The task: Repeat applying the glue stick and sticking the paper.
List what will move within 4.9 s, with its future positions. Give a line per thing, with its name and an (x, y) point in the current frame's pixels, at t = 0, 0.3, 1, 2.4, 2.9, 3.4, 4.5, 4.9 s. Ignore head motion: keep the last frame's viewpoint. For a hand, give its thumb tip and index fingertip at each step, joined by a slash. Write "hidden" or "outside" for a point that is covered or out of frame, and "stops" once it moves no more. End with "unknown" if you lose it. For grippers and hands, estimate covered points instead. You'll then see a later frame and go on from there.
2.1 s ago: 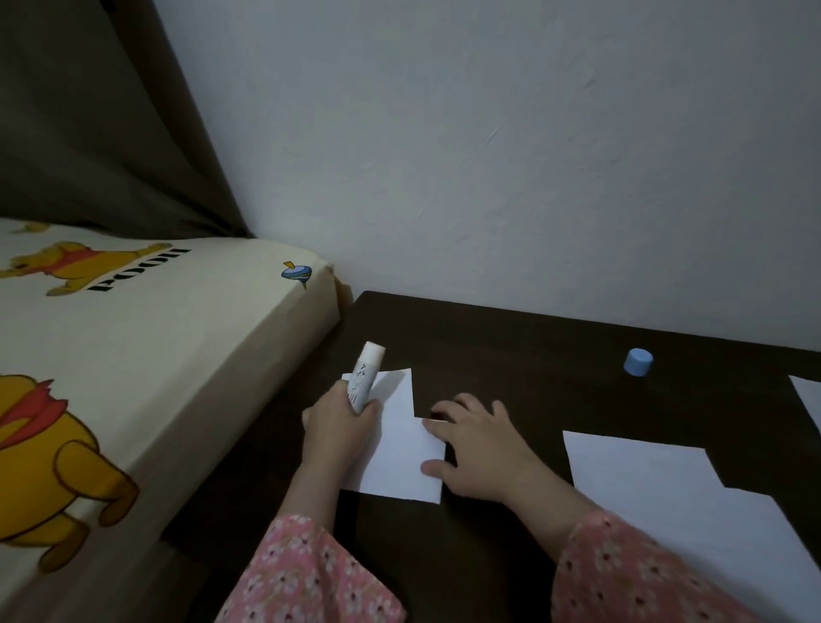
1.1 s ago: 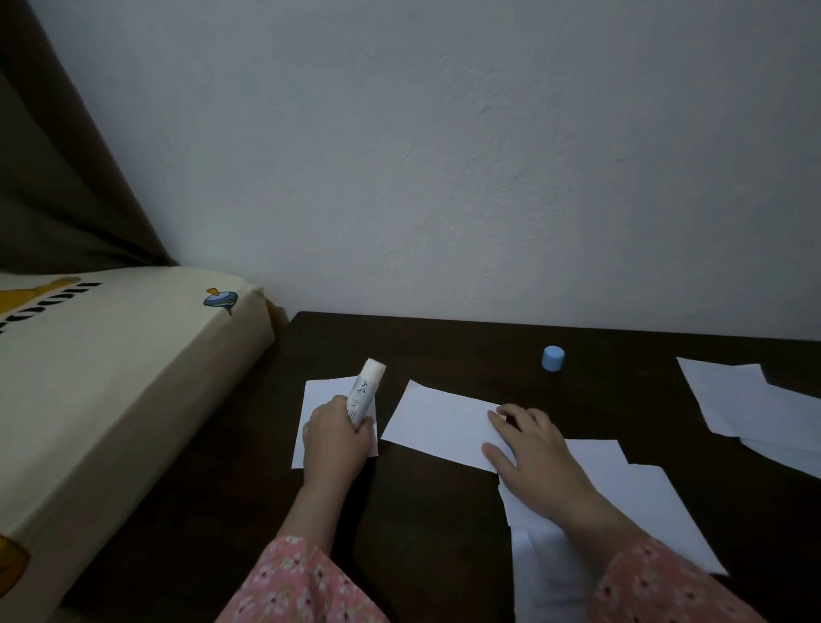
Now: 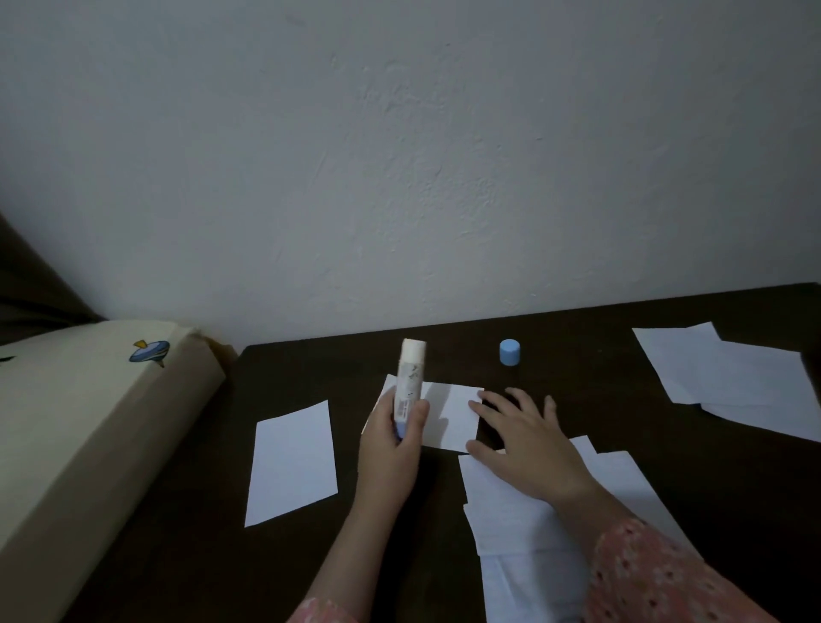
white glue stick with blue base: (408, 388) (398, 386) (438, 396) (377, 389) (327, 383) (425, 350) (384, 354) (330, 373)
small white paper slip: (434, 415) (434, 415) (434, 415) (434, 415) (434, 415) (434, 415) (434, 415) (434, 398)
left hand: (425, 399)/(404, 377) (409, 389)/(387, 375) (457, 412)/(445, 388) (384, 404)/(369, 370) (341, 381)/(318, 373) (443, 361)/(428, 336) (398, 366)/(384, 342) (347, 366)/(316, 364)

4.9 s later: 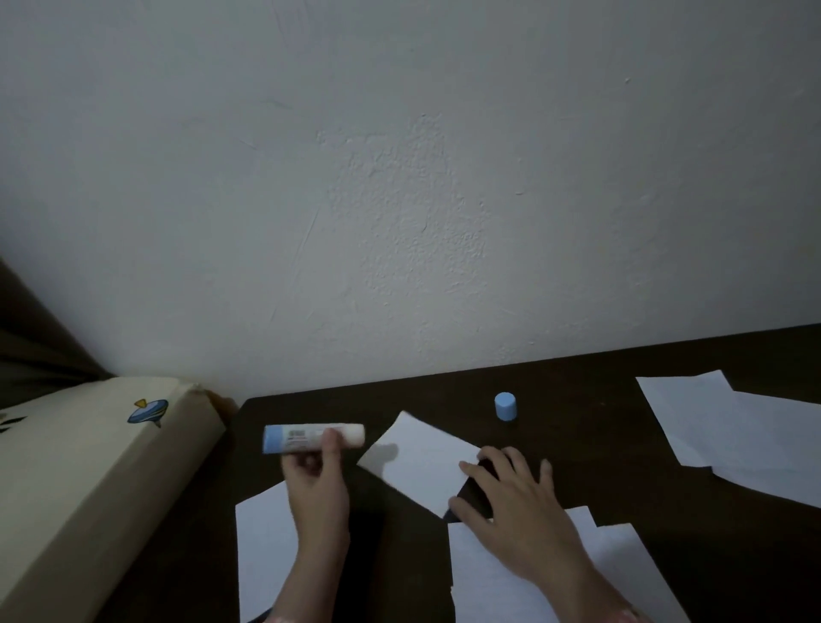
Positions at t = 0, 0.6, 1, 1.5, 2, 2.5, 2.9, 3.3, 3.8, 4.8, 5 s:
white glue stick with blue base: (314, 438) (392, 452) (419, 455) (426, 457) (426, 456) (382, 454) (384, 444) (428, 475) (401, 442) (448, 422) (428, 417)
small white paper slip: (421, 464) (427, 460) (435, 461) (435, 461) (435, 461) (435, 461) (436, 466) (439, 467) (433, 502) (435, 509) (435, 509)
left hand: (330, 432)/(303, 427) (407, 452)/(390, 438) (443, 462)/(426, 442) (444, 469)/(430, 442) (436, 472)/(426, 435) (394, 466)/(382, 436) (407, 455)/(388, 430) (430, 476)/(430, 439) (419, 457)/(407, 434) (461, 438)/(461, 420) (443, 433)/(441, 412)
right hand: (452, 492)/(458, 453) (457, 490)/(450, 486) (469, 484)/(451, 460) (467, 489)/(451, 465) (459, 495)/(451, 470) (459, 492)/(450, 467) (451, 498)/(451, 448) (460, 483)/(469, 437) (451, 496)/(462, 448) (450, 499)/(476, 467) (450, 499)/(476, 467)

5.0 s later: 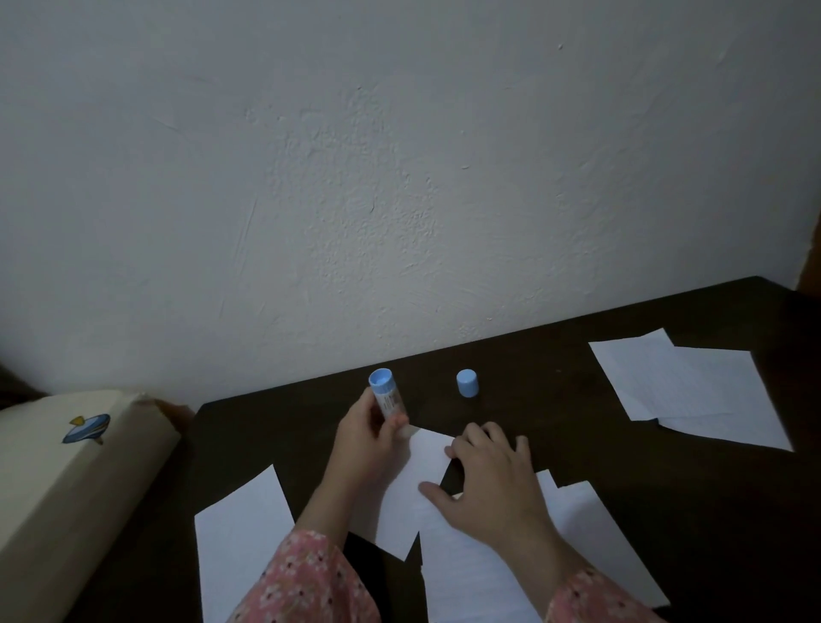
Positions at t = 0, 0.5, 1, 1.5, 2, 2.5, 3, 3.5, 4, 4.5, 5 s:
white glue stick with blue base: (390, 401) (306, 413) (314, 453) (326, 439) (325, 448) stops
small white paper slip: (402, 489) (400, 479) (408, 453) (406, 448) (407, 454) (406, 461) (456, 463) (474, 478) stops
small lined white paper slip: (645, 376) (645, 376) (645, 376) (645, 376) (645, 376) (645, 376) (645, 376) (655, 373) (615, 377) (472, 419) (445, 452)
left hand: (407, 415)/(403, 395) (312, 408)/(313, 406) (288, 444)/(317, 441) (330, 455)/(305, 429) (348, 468)/(309, 438) (408, 473)/(394, 450) (436, 470)/(413, 444) (449, 473)/(426, 453) (447, 467)/(428, 451) (405, 445)/(417, 445) (397, 463)/(392, 445)
right hand: (417, 479)/(442, 445) (420, 472)/(449, 445) (437, 460)/(440, 434) (438, 460)/(441, 429) (437, 464)/(440, 443) (452, 524)/(449, 507) (465, 530)/(477, 516) (604, 407)/(616, 378) (623, 405)/(632, 376) (525, 419)/(506, 401) (500, 438)/(495, 380)

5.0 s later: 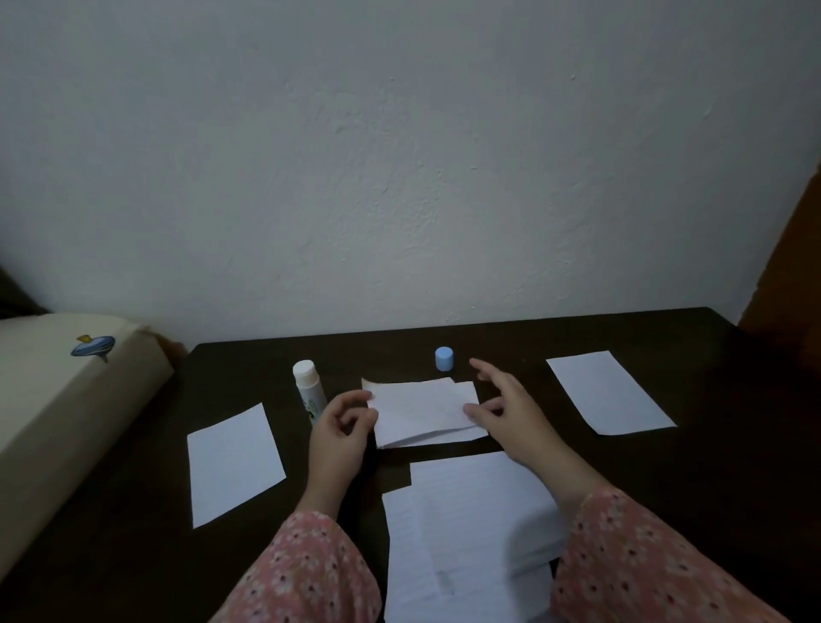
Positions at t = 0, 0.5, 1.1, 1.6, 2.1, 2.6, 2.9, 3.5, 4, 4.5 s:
small lined white paper slip: (416, 410) (415, 408) (421, 399) (434, 408) (431, 414) stops
left hand: (374, 412)/(372, 396) (367, 408)/(368, 389) (369, 405)/(364, 381) (384, 412)/(387, 398) (382, 414)/(386, 403) (407, 402)/(406, 382) (456, 418)/(461, 392) (425, 410)/(413, 381) (411, 409)/(399, 382) (412, 409)/(399, 381)
right hand: (464, 404)/(469, 356) (457, 390)/(466, 393) (459, 387)/(472, 369) (474, 402)/(473, 388) (470, 409)/(466, 394) (467, 413)/(461, 396) (460, 420)/(456, 385) (459, 422)/(455, 387) (423, 427)/(420, 391) (455, 418)/(463, 384)

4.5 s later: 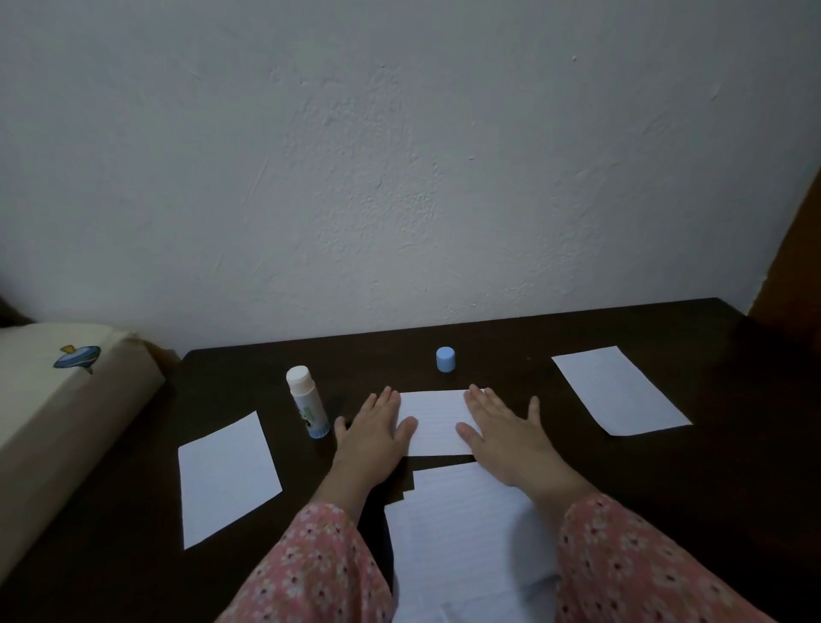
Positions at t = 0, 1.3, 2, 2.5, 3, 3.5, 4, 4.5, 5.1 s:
white glue stick with blue base: (309, 402) (309, 401) (275, 408) (319, 440) (335, 441) (352, 423) (321, 395) (346, 397) (377, 411)
small white paper slip: (227, 478) (227, 478) (218, 478) (291, 465) (328, 456) (352, 435) (373, 423) (372, 427) (362, 426)
small lined white paper slip: (437, 423) (437, 423) (421, 387) (450, 498) (439, 504) stops
left hand: (413, 413)/(399, 384) (325, 427)/(305, 427) (299, 422)/(271, 428) (335, 479)/(314, 462) (355, 480)/(344, 452) (360, 464)/(356, 428) (338, 413)/(314, 389) (350, 399)/(345, 378) (383, 404)/(381, 401)
right hand: (459, 422)/(466, 385) (456, 426)/(483, 382) (451, 390)/(464, 349) (479, 492)/(474, 425) (490, 495)/(478, 464) (401, 442)/(394, 420) (416, 427)/(406, 413) (404, 449)/(397, 423) (403, 451)/(398, 415)

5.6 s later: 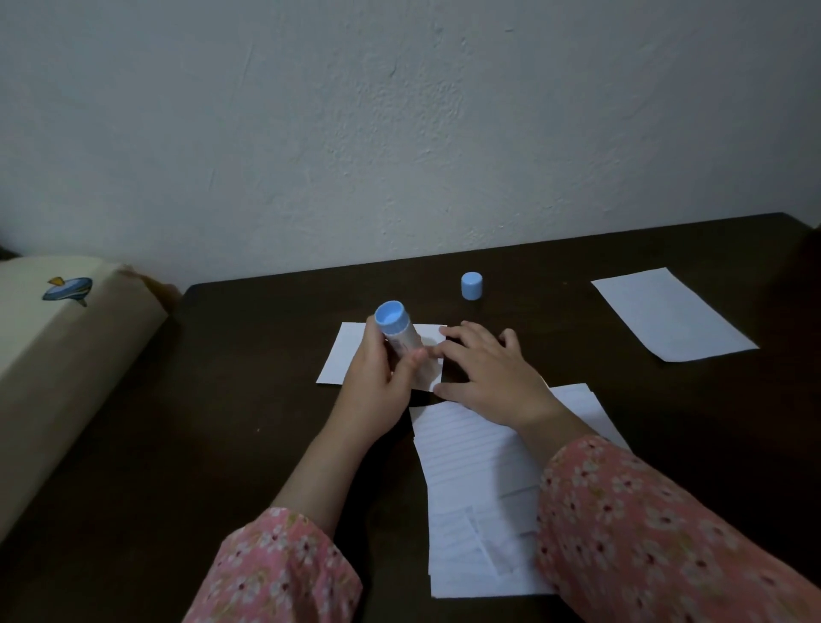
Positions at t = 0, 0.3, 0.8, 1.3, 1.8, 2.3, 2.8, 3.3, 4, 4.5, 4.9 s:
white glue stick with blue base: (405, 342) (417, 346) (380, 339) (326, 337) (282, 320) (418, 296) (399, 299) (401, 307) (332, 318) (306, 332) (364, 331)
small white paper slip: (384, 356) (384, 356) (384, 356) (384, 356) (384, 356) (384, 356) (392, 354) (392, 370) (384, 371) (400, 327) (395, 337)
left hand: (422, 348)/(410, 320) (434, 349)/(426, 319) (398, 345)/(384, 308) (341, 343)/(326, 308) (304, 318)/(254, 311) (427, 310)/(420, 287) (406, 319)/(401, 284) (410, 324)/(401, 279) (344, 334)/(324, 292) (321, 330)/(293, 324) (383, 330)/(351, 317)
right hand: (431, 382)/(424, 348) (432, 376)/(431, 354) (437, 379)/(424, 344) (435, 379)/(423, 341) (434, 379)/(421, 342) (434, 379)/(423, 347) (435, 380)/(419, 341) (428, 367)/(421, 333) (429, 366)/(423, 332) (440, 356)/(429, 325) (429, 359)/(420, 344)

